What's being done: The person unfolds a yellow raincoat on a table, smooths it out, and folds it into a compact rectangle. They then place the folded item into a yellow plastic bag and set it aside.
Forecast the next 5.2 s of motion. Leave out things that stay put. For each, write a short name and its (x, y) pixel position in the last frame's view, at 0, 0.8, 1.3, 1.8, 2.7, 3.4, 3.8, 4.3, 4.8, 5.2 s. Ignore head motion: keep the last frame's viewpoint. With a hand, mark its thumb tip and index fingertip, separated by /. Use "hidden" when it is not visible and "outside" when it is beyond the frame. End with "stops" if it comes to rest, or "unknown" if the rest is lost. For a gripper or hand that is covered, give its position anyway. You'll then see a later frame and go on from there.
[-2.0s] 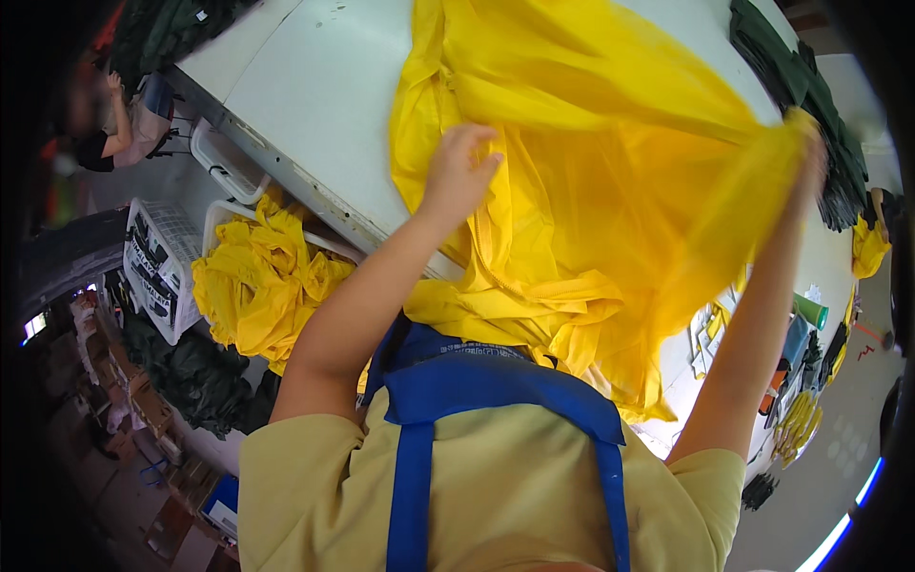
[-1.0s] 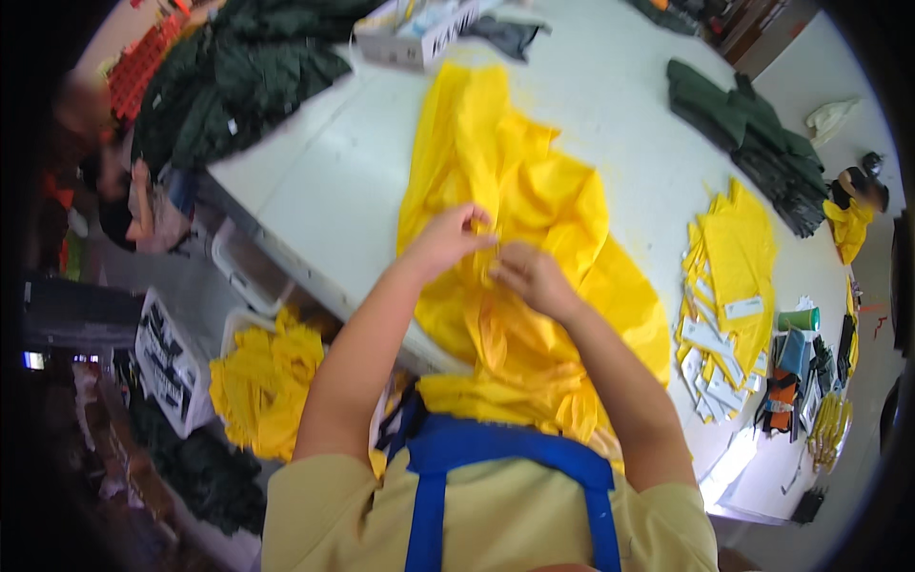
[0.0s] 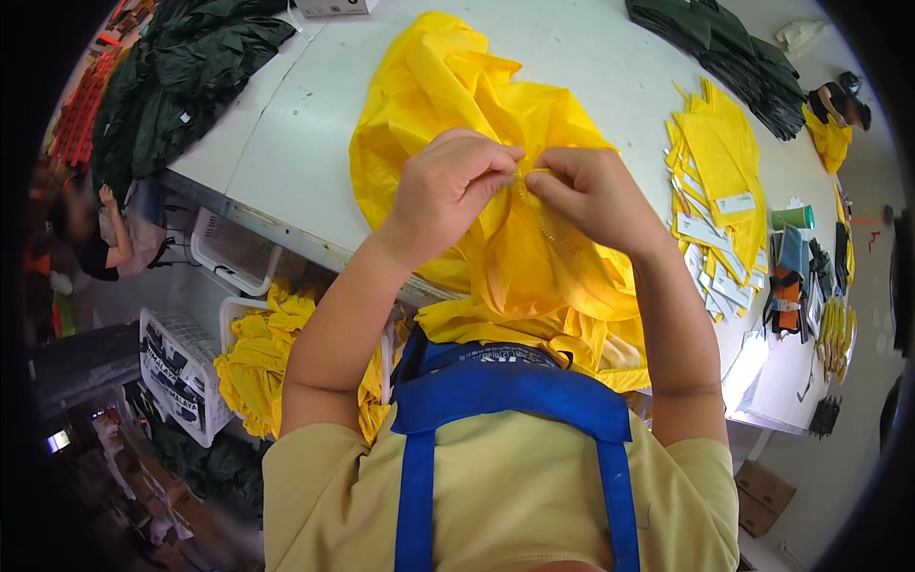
yellow raincoat: (500, 214) (562, 225) (634, 204) (646, 221) (541, 232) (520, 216) (528, 218) (519, 219) (521, 213) (506, 206)
left hand: (508, 175)/(506, 167) (588, 102)/(574, 118) outside unknown
right hand: (538, 176)/(556, 188) (582, 225)/(578, 231) (673, 273)/(659, 291) (736, 354)/(725, 350) (641, 319)/(645, 312) (637, 318)/(637, 313) (652, 286)/(671, 277) (535, 259)/(537, 256) (534, 264)/(543, 261) (568, 262)/(575, 260)

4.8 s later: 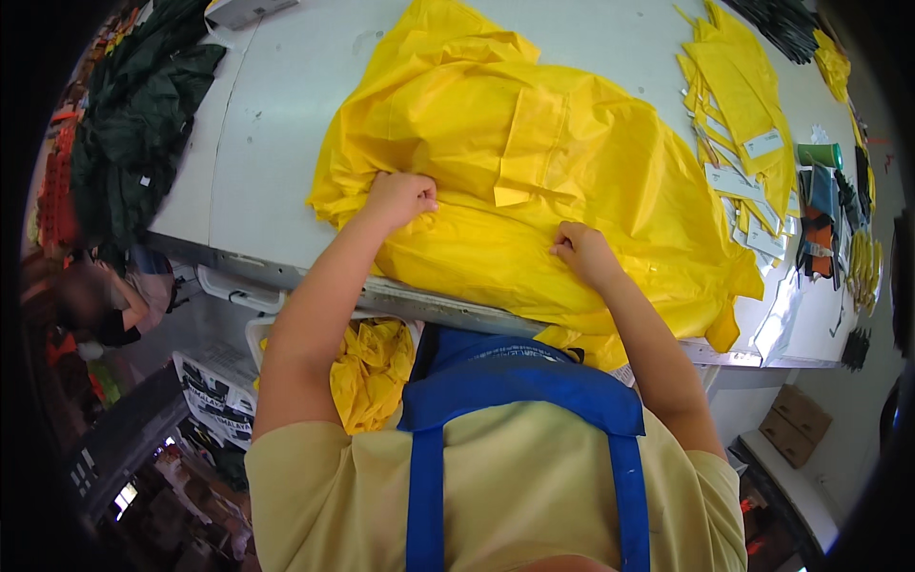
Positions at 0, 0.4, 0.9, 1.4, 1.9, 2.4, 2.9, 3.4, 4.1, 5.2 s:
yellow raincoat: (529, 193) (510, 197) (496, 208) (482, 224) (462, 245) (446, 253) (451, 251) (533, 219) (506, 248) outside
left hand: (436, 209)/(430, 205) (354, 232)/(352, 224) (378, 261)/(387, 265) (366, 226)/(374, 202) (370, 274)/(352, 235) (385, 295)/(375, 273) (393, 317)/(374, 288) (342, 294)/(333, 269) (340, 223)/(321, 172) unknown
right hand: (553, 249)/(563, 243) (590, 244)/(598, 240) (410, 298)/(385, 278) (421, 318)/(397, 309) (423, 313)/(405, 309) (418, 331)/(401, 334) (421, 314)/(408, 306) (672, 156)/(698, 134) (738, 288)/(746, 268) (850, 463)/(854, 441)

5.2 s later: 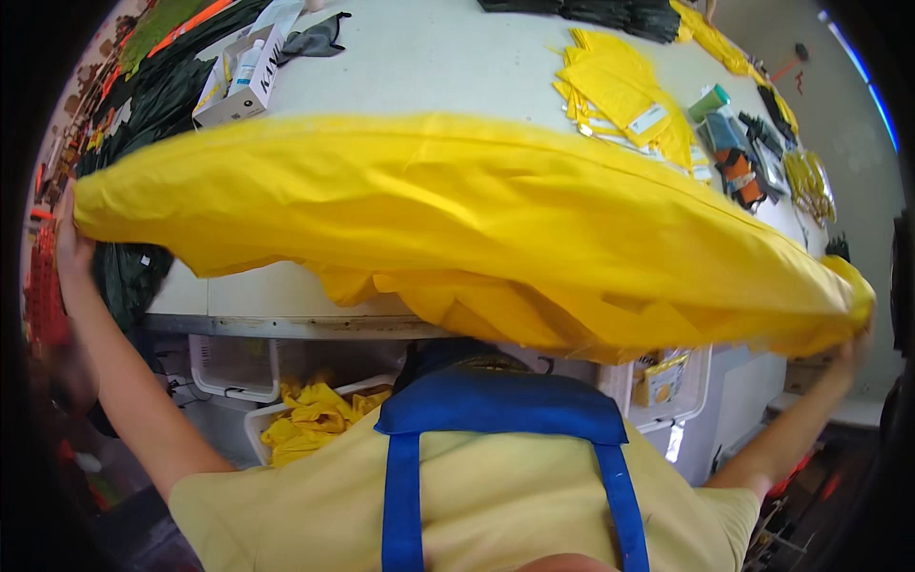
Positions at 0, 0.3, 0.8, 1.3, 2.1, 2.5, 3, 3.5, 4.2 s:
yellow raincoat: (472, 229) (511, 184) outside (408, 133) (476, 189) (509, 192) (515, 205) (516, 226) (520, 213)
left hand: (72, 189)/(85, 176) (135, 115)/(145, 117) unknown
right hand: (860, 293)/(851, 276) (869, 202)/(861, 191) unknown

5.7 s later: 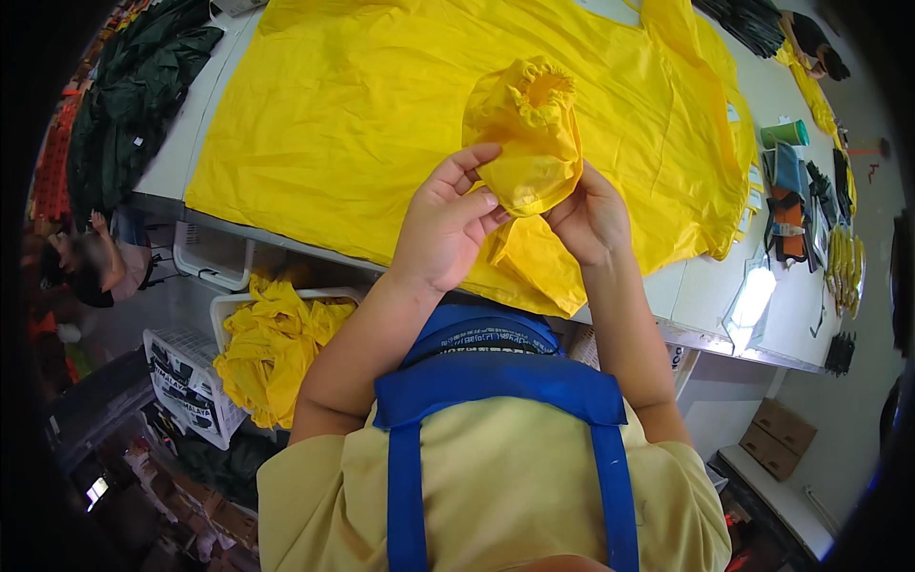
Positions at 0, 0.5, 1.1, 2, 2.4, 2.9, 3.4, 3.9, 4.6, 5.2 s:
yellow raincoat: (457, 143) (544, 153) (578, 138) (558, 114) (553, 115) (508, 133) (503, 138) (509, 140) stops
small thread snips: hidden hidden hidden hidden (662, 200) (645, 197) (640, 197) (621, 225) (640, 224) (634, 218)
left hand: (490, 194)/(493, 148) (530, 214)/(519, 145) (554, 203)/(542, 146) (548, 201)/(528, 149) (597, 193)/(569, 123) (584, 210)/(549, 126) (591, 219)/(551, 129) (601, 227)/(565, 130) (602, 224)/(573, 130) (601, 207)/(598, 180)
right hand: (575, 152)/(547, 138) (703, 229)/(708, 234) (706, 185)/(698, 178) (643, 111)/(641, 111) (643, 195)/(649, 186) (606, 217)/(612, 208) (634, 212)/(618, 201) (617, 249)/(633, 214) (626, 242)/(645, 215) (608, 224)/(620, 205)

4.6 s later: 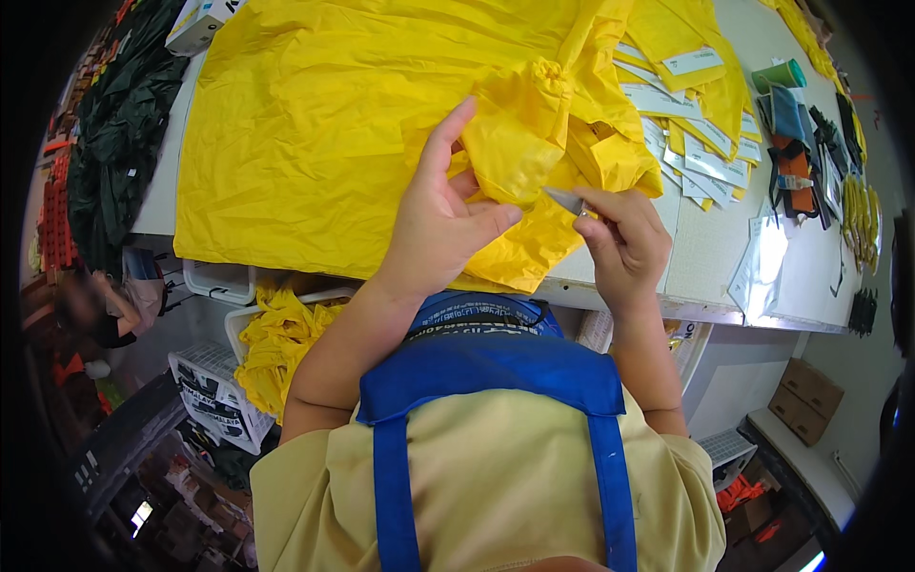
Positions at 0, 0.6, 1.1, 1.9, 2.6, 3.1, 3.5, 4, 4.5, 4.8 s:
yellow raincoat: (400, 136) (404, 134) (407, 128) (400, 124) (370, 137) (392, 145) (423, 143) (410, 152) (402, 154) (405, 158)
small thread snips: (570, 203) (562, 197) (569, 219) (681, 220) (681, 240) stops
left hand: (518, 211)/(474, 110) (513, 192)/(510, 160) (503, 189)/(490, 153) (477, 189)/(478, 159) (442, 277)/(469, 257) (293, 208)/(293, 196) (288, 205)/(296, 197) (261, 180)/(271, 194) (274, 219)/(271, 201) (248, 235)/(232, 232)
right hand: (561, 225)/(579, 191) (538, 207)/(545, 184) (559, 233)/(576, 212) (676, 220)/(675, 220) (466, 209)/(470, 194) (586, 163)/(608, 129) (722, 155)/(738, 150) (496, 260)/(499, 219) (551, 205)/(575, 174) (573, 217)/(594, 186)

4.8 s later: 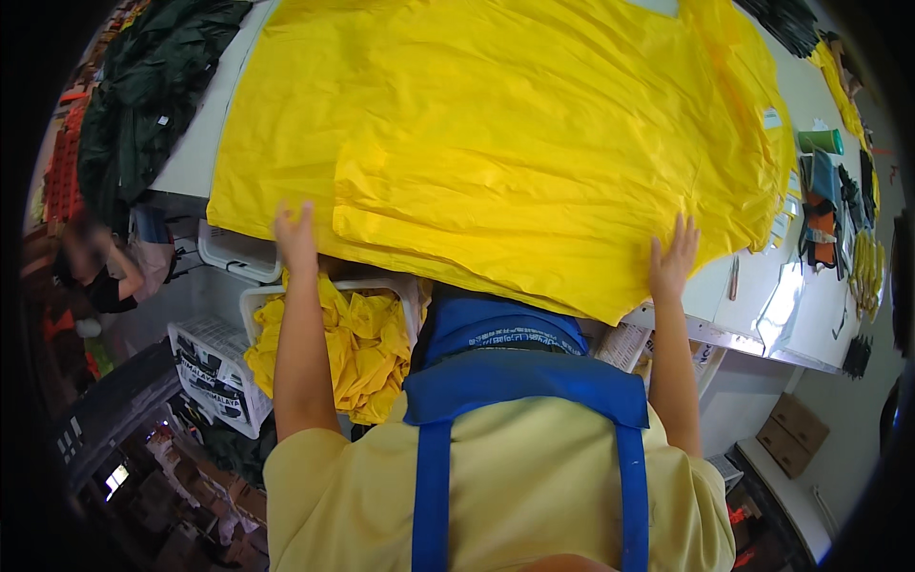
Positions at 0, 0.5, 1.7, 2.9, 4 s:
yellow raincoat: (500, 157) (486, 165) (493, 158) (414, 138) (507, 154)
left hand: (308, 209)/(287, 203) (266, 239)/(256, 233) (375, 84)/(374, 73) (129, 109)/(136, 85) (375, 70)/(380, 42)
right hand: (655, 246)/(679, 221) (635, 329)/(627, 311) (687, 180)/(697, 162) (689, 167)/(697, 161) (679, 155)/(693, 153)

